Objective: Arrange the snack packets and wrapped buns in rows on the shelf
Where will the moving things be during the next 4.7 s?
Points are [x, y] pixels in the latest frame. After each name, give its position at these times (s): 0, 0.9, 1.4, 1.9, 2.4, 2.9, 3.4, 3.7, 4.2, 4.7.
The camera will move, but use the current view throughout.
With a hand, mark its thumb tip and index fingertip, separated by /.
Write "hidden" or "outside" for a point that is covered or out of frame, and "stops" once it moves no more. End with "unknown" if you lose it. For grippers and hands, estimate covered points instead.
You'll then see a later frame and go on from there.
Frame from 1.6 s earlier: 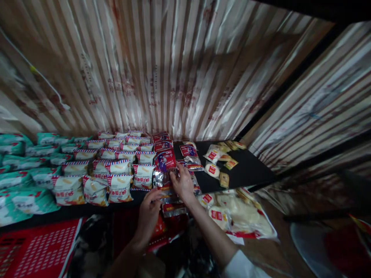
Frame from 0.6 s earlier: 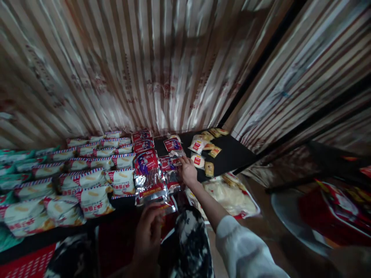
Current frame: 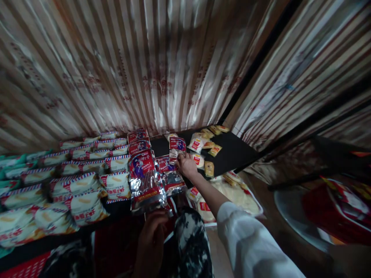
red and silver foil snack packet: [177, 151] [182, 149] [147, 190] [155, 201] [139, 179] [137, 168] [140, 170] stops
left hand: [162, 222]/[169, 222] [163, 227]/[168, 225] [146, 223]/[152, 209] [150, 232]/[154, 224] [137, 219]/[137, 205] [129, 207]/[131, 200] [134, 209]/[136, 199] [133, 211]/[138, 202] [134, 221]/[138, 211] [150, 212]/[154, 194]
right hand: [176, 161]/[179, 157] [181, 161]/[184, 149] [158, 227]/[150, 206] [168, 225]/[169, 200] [148, 189]/[149, 176] [139, 176]/[143, 165] [147, 181]/[148, 172] [147, 183]/[148, 175] [176, 183]/[176, 176] [176, 184]/[181, 175]

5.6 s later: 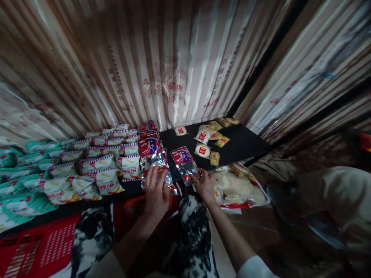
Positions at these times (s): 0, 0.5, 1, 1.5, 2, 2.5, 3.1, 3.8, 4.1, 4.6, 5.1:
red and silver foil snack packet: [185, 165] [195, 174] [168, 201] [156, 218] [149, 162] [147, 143] [150, 141] stops
left hand: [164, 184]/[167, 172] [178, 200]/[181, 191] [164, 198]/[165, 184] [154, 211]/[161, 197] [148, 195]/[145, 177] [149, 188]/[149, 172] [152, 187]/[153, 171] [148, 183]/[154, 174] [148, 183]/[155, 176] stops
right hand: [193, 175]/[198, 170] [204, 183]/[208, 177] [186, 210]/[190, 191] [166, 200]/[171, 184] [150, 154]/[155, 146] [151, 140]/[154, 133] [152, 134]/[152, 129] [148, 132]/[151, 130] [148, 132]/[150, 128] [147, 132]/[148, 129] [172, 148]/[171, 146]

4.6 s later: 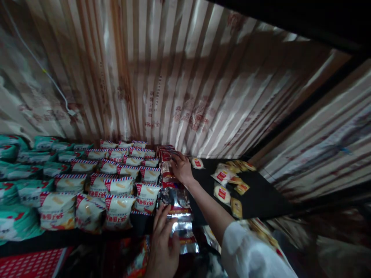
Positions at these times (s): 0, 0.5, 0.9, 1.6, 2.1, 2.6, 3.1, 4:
left hand: [172, 230]/[179, 219] [174, 236]/[184, 224] [179, 231]/[188, 224] [183, 221]/[188, 212] [181, 224]/[187, 210] [182, 227]/[187, 211] [181, 227]/[187, 212] [182, 241]/[191, 231]
right hand: [173, 160]/[172, 156] [202, 189]/[198, 184] [201, 195]/[195, 191] [196, 183]/[190, 179] [171, 166]/[168, 161] [167, 165]/[165, 161] [167, 166]/[163, 161] [193, 181]/[189, 175]

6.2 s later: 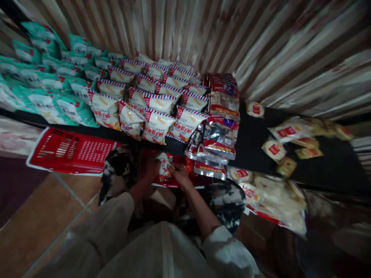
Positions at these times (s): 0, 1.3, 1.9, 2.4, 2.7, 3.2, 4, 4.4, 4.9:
white snack bag with striped edges: [163, 165] [168, 170] [163, 159] [178, 141] [184, 143] [186, 139] [180, 139] [180, 140] [182, 142]
left hand: [157, 162]/[160, 156] [166, 178]/[163, 161] [163, 165]/[156, 151] [175, 151]/[165, 137] [178, 149]/[168, 131] [174, 149]/[170, 134] [155, 143]/[149, 125] [152, 139]/[147, 123] [159, 137]/[148, 122]
right hand: [167, 166]/[169, 165] [175, 187]/[181, 170] [181, 183]/[190, 167] [190, 181]/[192, 166] [188, 180]/[188, 166] [178, 167]/[178, 152] [173, 155]/[170, 146] [175, 156]/[173, 147] [177, 162]/[174, 150]

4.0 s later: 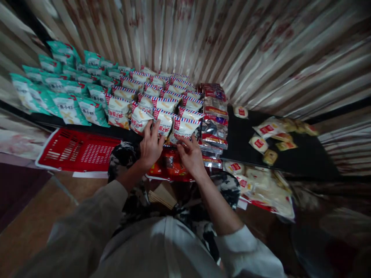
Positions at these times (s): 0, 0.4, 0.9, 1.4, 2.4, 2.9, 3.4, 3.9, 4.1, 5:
left hand: [164, 136]/[159, 121] [161, 132]/[156, 119] [166, 131]/[157, 119] [160, 131]/[154, 118] [161, 133]/[152, 120] [161, 134]/[154, 122] [158, 139]/[156, 130] [158, 141]/[156, 136] [159, 140]/[158, 137] [156, 144]/[157, 137]
right hand: [179, 145]/[176, 138] [182, 145]/[179, 138] [183, 149]/[180, 140] [183, 148]/[180, 139] [182, 145]/[181, 138] [182, 147]/[183, 138] [183, 147]/[192, 132] [181, 147]/[190, 132] [180, 147]/[188, 132] [179, 151]/[191, 136]

